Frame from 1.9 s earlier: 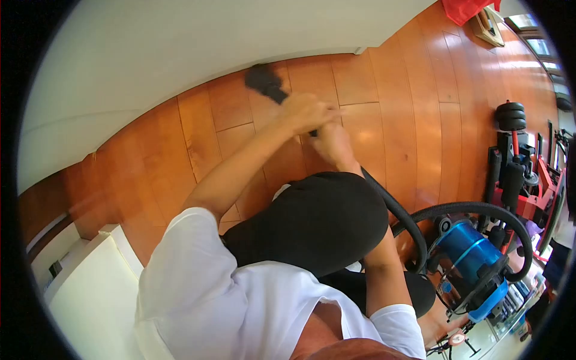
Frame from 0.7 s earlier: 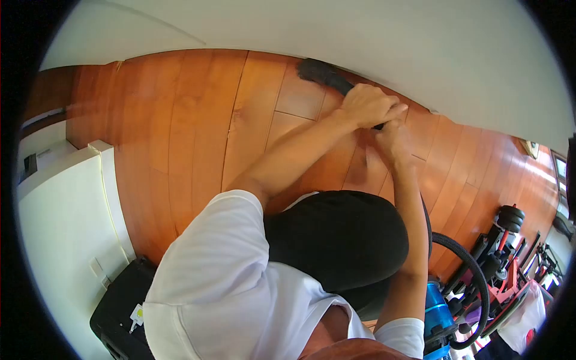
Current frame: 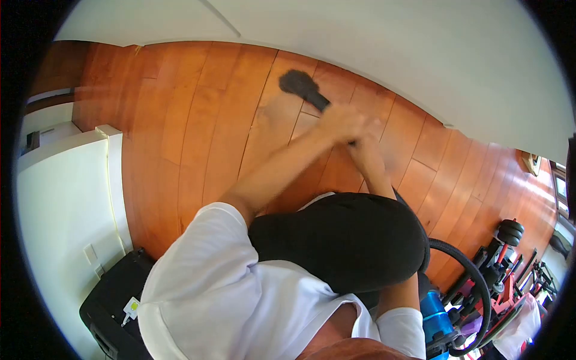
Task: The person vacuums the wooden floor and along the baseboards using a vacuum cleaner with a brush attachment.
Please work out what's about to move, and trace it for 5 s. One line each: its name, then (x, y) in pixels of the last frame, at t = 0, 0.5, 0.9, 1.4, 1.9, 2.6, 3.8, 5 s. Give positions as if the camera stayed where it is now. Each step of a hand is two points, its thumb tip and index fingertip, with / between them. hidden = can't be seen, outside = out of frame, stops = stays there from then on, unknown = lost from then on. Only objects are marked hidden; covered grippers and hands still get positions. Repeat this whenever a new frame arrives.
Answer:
black vacuum hose wand with brush attachment: (319, 101) (301, 80) (308, 148) (322, 127) (421, 177) (451, 168) (387, 132) (316, 96)
left hand: (374, 124)/(360, 125) (357, 93)/(344, 95) (364, 174)/(354, 172) (373, 161)/(369, 156) (431, 233)/(426, 226) (455, 218)/(449, 209) (424, 172)/(416, 167) (347, 136)/(351, 129)
right hand: (348, 141)/(349, 134) (336, 120)/(342, 117) (340, 187)/(347, 180) (351, 168)/(356, 166) (408, 223)/(412, 222) (432, 209)/(435, 211) (391, 175)/(397, 168) (353, 158)/(362, 137)

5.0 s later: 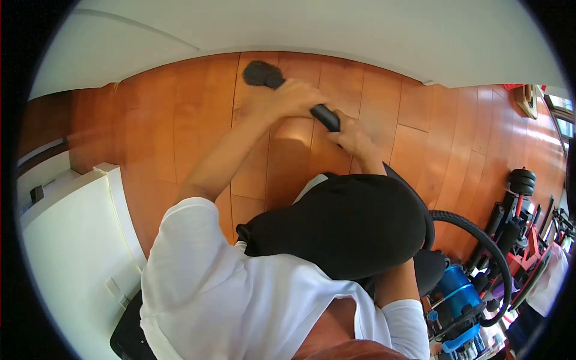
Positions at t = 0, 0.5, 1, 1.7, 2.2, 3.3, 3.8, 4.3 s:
black vacuum hose wand with brush attachment: (278, 84) (299, 99) (276, 109) (238, 131) (226, 108) (312, 110) (307, 123) (322, 146)
left hand: (317, 114)/(320, 107) (301, 104)/(302, 96) (313, 136)/(318, 131) (278, 148)/(278, 146) (268, 117)/(267, 111) (268, 200)/(246, 173) (265, 237)/(261, 225) (263, 306)/(251, 300)
right hand: (330, 135)/(335, 113) (364, 164)/(372, 132) (333, 160)/(340, 141) (302, 165)/(308, 149) (288, 135)/(290, 114) (348, 138)/(343, 114) (330, 148)/(332, 128) (347, 168)/(348, 152)

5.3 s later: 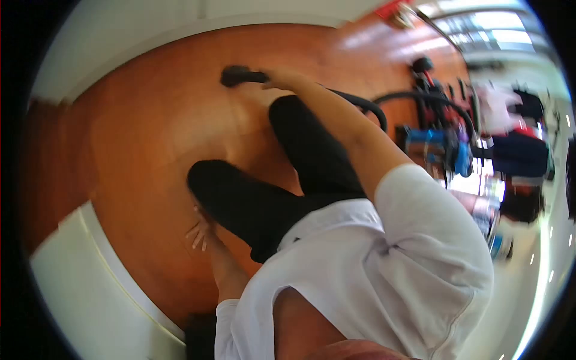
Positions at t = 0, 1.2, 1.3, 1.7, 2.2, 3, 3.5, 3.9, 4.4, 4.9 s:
black vacuum hose wand with brush attachment: (256, 77) (159, 75) (153, 75) (162, 76) (106, 81) (148, 74) (153, 55) (101, 71) (250, 26) (120, 64)
left hand: (194, 203)/(182, 229) (152, 116)/(130, 125) (154, 101)/(131, 111) (178, 113)/(152, 117) (177, 112)/(152, 117) (116, 121)/(124, 106) (119, 110)/(129, 107) (167, 105)/(147, 105) (169, 125)/(148, 125) (166, 147)/(143, 154)
right hand: (260, 88)/(256, 75) (168, 77)/(173, 69) (158, 80)/(164, 70) (181, 76)/(185, 67) (112, 85)/(120, 75) (166, 71)/(171, 67) (166, 56)/(176, 51) (101, 79)/(108, 66) (267, 32)/(268, 22) (127, 68)/(132, 55)

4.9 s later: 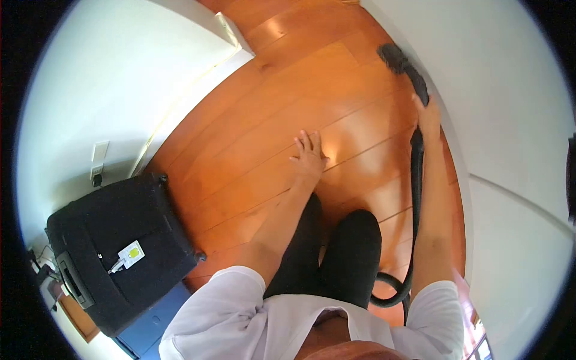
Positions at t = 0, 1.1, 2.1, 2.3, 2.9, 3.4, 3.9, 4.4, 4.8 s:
black vacuum hose wand with brush attachment: (417, 79) (271, 38) (241, 32) (249, 13) (221, 12) (242, 16) (225, 67) (217, 75) (278, 52)
left hand: (327, 160)/(316, 132) (319, 146)/(280, 132) stops
right hand: (413, 95)/(427, 93) (270, 55)/(291, 49) (234, 42)/(254, 35) (241, 28)/(264, 20) (218, 17)/(228, 15) (238, 28)/(253, 28) (226, 84)/(248, 76) (220, 88)/(237, 77) (274, 64)/(295, 68)

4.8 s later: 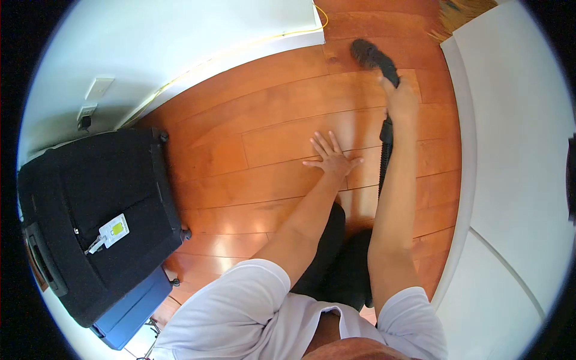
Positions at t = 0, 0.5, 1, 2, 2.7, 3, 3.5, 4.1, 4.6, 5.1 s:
black vacuum hose wand with brush attachment: (385, 65) (307, 84) (351, 129) (457, 186) (449, 219) (406, 212) (416, 224) (301, 100) (232, 78) (206, 82)
left hand: (363, 160)/(327, 132) (350, 151)/(329, 130) (354, 166)/(329, 134) (344, 228)/(343, 206) (337, 236)/(336, 214) (345, 250)/(352, 228) (398, 246)/(438, 228) (305, 89)/(309, 89) (237, 71)/(240, 68) (209, 77)/(212, 74)
right hand: (379, 76)/(390, 88) (309, 100)/(322, 93) (357, 155)/(371, 143) (445, 204)/(451, 200) (439, 234)/(447, 227) (400, 233)/(409, 223) (406, 247)/(413, 231) (296, 152)/(311, 133) (227, 113)/(238, 96) (207, 113)/(215, 95)

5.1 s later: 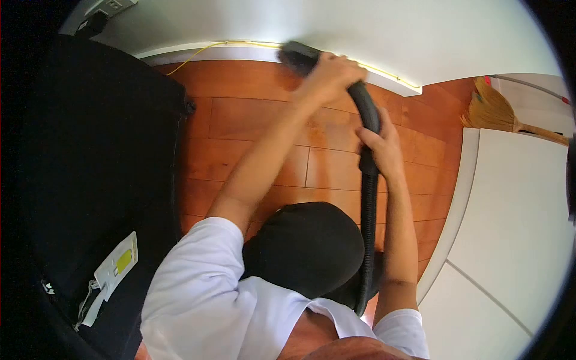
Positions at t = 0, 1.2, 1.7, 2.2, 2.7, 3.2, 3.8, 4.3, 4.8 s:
black vacuum hose wand with brush attachment: (356, 90) (334, 76) (313, 67) (343, 126) (248, 90) (309, 97) (417, 153) (277, 151) (397, 189)
left hand: (352, 83)/(359, 83) (331, 68)/(337, 69) (310, 59)/(316, 59) (345, 120)/(347, 118) (248, 82)/(249, 79) (308, 89)/(310, 87) (419, 151)/(420, 152) (279, 140)/(280, 139) (397, 188)/(400, 185)
right hand: (358, 129)/(364, 112) (336, 117)/(346, 98) (322, 106)/(331, 90) (348, 164)/(356, 146) (264, 123)/(268, 101) (317, 130)/(325, 114) (404, 174)/(411, 170) (295, 182)/(300, 165) (385, 220)/(395, 211)

